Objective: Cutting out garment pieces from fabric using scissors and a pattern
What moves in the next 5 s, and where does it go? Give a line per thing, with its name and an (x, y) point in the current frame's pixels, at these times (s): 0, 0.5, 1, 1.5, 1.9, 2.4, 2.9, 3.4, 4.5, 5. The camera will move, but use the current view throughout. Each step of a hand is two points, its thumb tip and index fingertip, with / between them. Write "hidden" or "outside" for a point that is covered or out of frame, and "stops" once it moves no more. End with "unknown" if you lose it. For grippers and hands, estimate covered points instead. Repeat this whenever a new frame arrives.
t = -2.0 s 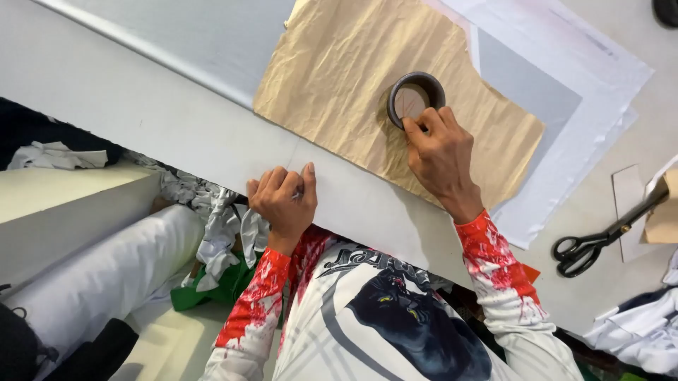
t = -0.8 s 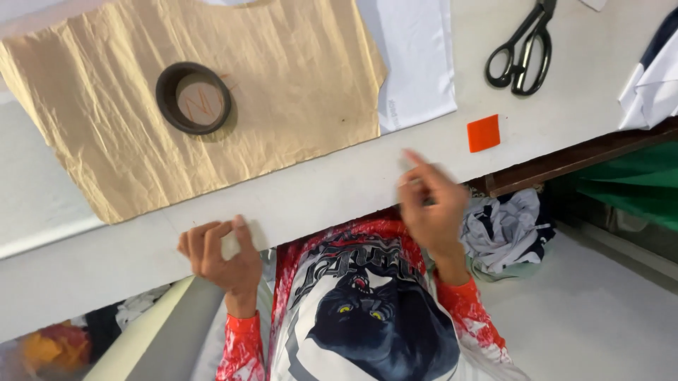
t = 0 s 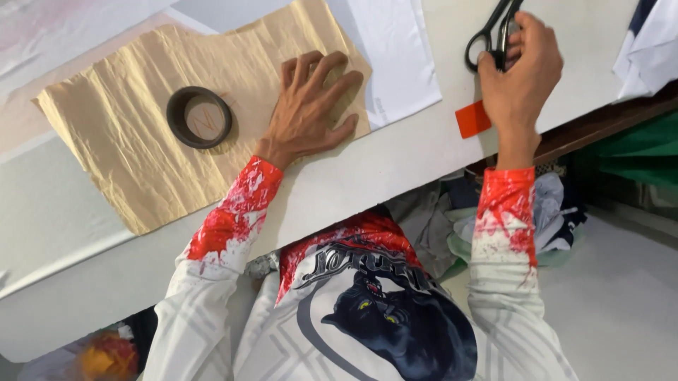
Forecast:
black tailor's scissors: (502, 21) (495, 119) (378, 177) (386, 210) (383, 190) (382, 185) (383, 183) (379, 183) (355, 158) (348, 150)
left hand: (355, 114)/(356, 78) (350, 112)/(349, 76) (349, 110)/(347, 72) (350, 114)/(347, 68) (353, 111)/(351, 66) (352, 105)/(350, 65) (348, 100)/(351, 65) (347, 98)/(353, 64) (351, 95)/(357, 61) (351, 94)/(356, 58)
right hand: (485, 49)/(515, 17) (482, 163)/(522, 125) (379, 227)/(385, 185) (386, 266)/(398, 226) (383, 244)/(393, 206) (377, 239)/(392, 203) (380, 238)/(393, 202) (371, 235)/(389, 201) (330, 208)/(360, 181) (318, 200)/(353, 171)

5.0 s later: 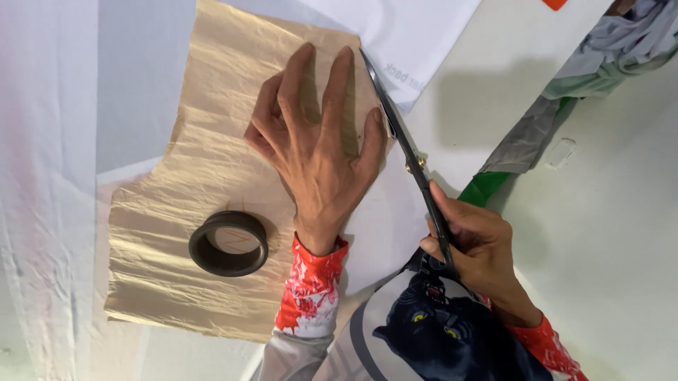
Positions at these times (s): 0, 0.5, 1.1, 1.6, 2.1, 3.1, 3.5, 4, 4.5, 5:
black tailor's scissors: (413, 163) (403, 159) (401, 153) (404, 141) (492, 113) (491, 49) (474, 52) (454, 45) (441, 40) (429, 34)
left hand: (374, 106)/(346, 55) (372, 106)/(345, 55) (370, 106)/(347, 53) (377, 104)/(351, 53) (385, 125)/(356, 65) (329, 62)/(280, 52) (324, 59)/(274, 49) (322, 57)/(261, 41) (323, 57)/(246, 32) (321, 57)/(243, 27)
right hand: (419, 238)/(436, 181) (404, 237)/(423, 178) (404, 228)/(419, 173) (408, 221)/(420, 163) (530, 189)/(521, 121) (576, 88)/(527, 42) (556, 108)/(511, 46) (541, 105)/(496, 40) (525, 99)/(480, 38) (510, 92)/(467, 32)

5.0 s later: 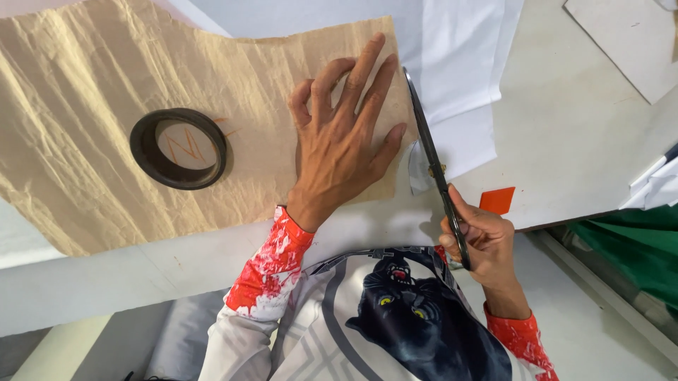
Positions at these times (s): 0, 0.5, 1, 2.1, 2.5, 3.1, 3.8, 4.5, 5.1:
black tailor's scissors: (436, 169) (436, 160) (434, 148) (460, 136) (498, 89) (532, 5) (522, 1) (495, 7) (457, 15)
left hand: (400, 123)/(391, 62) (396, 118)/(384, 54) (396, 117)/(386, 52) (394, 117)/(392, 56) (392, 122)/(395, 62) (390, 116)/(394, 59) (388, 110)/(392, 58) (387, 113)/(387, 60) (380, 110)/(386, 58)
right hand: (440, 235)/(452, 190) (437, 229)/(450, 178) (439, 220)/(450, 168) (478, 208)/(481, 153) (547, 158)/(524, 99) (635, 26)/outside (625, 31)/outside (595, 34)/outside (558, 44)/outside

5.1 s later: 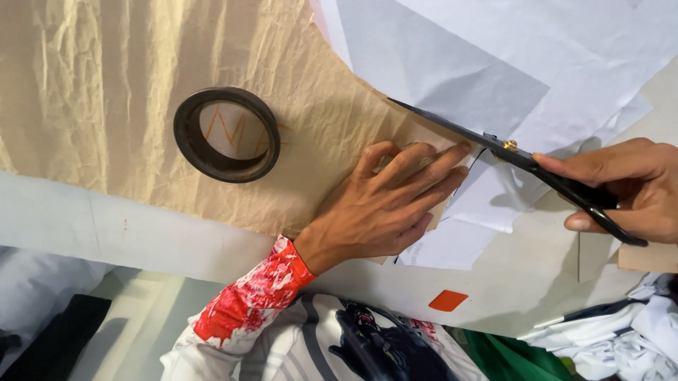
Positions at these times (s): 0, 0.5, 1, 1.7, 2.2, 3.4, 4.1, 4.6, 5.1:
black tailor's scissors: (510, 155) (488, 149) (483, 151) (476, 153) (452, 157) (411, 149) (381, 140) (366, 126) (361, 112)
left hand: (428, 202)/(461, 168) (425, 202)/(458, 171) (427, 226)/(441, 197) (335, 131)/(337, 105) (339, 115)/(323, 105) (318, 96)/(297, 100) (287, 69)/(308, 80) (294, 75)/(315, 83) (294, 75)/(314, 81)
right hand: (566, 225)/(539, 153) (538, 223)/(523, 155) (532, 229)/(513, 158) (518, 233)/(506, 158) (482, 240)/(481, 164) (420, 233)/(433, 170) (371, 228)/(401, 163) (353, 215)/(384, 149) (346, 205)/(380, 137)

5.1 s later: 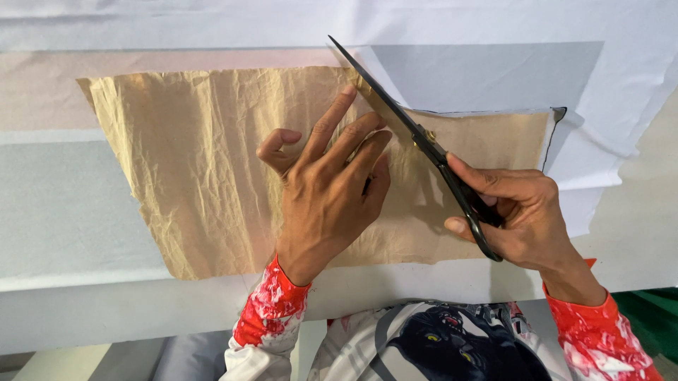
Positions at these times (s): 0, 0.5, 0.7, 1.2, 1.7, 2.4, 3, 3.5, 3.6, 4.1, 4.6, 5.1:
black tailor's scissors: (426, 143) (418, 135) (413, 132) (397, 115) (379, 96) (372, 12) outside outside outside outside (569, 94) (527, 119)
white printed fabric offcut: hidden hidden hidden hidden hidden hidden outside outside (524, 5) outside outside outside
left hand: (373, 146)/(390, 144) (372, 148)/(387, 146) (372, 147)/(385, 143) (372, 148)/(386, 150) (377, 152)/(391, 149) (375, 154)/(389, 150) (372, 152)/(383, 154) (372, 157)/(385, 115) (374, 157)/(388, 117) (374, 155)/(390, 116) (364, 158)/(380, 139) (188, 335)/(177, 338)
right hand: (443, 223)/(451, 156) (436, 220)/(441, 151) (431, 213)/(436, 149) (416, 199)/(418, 136) (395, 186)/(399, 118) (401, 107)/(393, 31) (413, 75)/outside (529, 56)/outside (552, 46)/outside outside (537, 167)/(585, 135) (575, 193)/(566, 132)

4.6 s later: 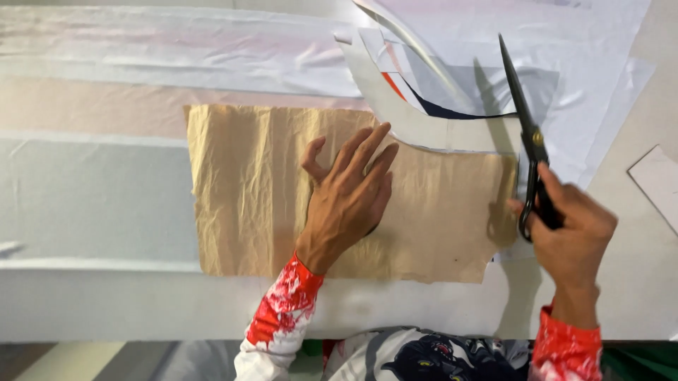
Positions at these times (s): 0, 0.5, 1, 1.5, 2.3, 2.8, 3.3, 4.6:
black tailor's scissors: (532, 140) (502, 153) (501, 109) (472, 93) (460, 89) (442, 89) (413, 89) (330, 85)
left hand: (380, 169)/(392, 152) (215, 314)/(205, 316) (202, 335)/(190, 332) (201, 333)/(192, 324) (204, 328)/(194, 319) stops
right hand: (516, 198)/(546, 168) (544, 212)/(532, 165) (579, 143)/(533, 106) (553, 122)/(505, 92) (535, 124)/(494, 86) (512, 128)/(475, 88) (481, 125)/(442, 85) (388, 120)/(360, 80)

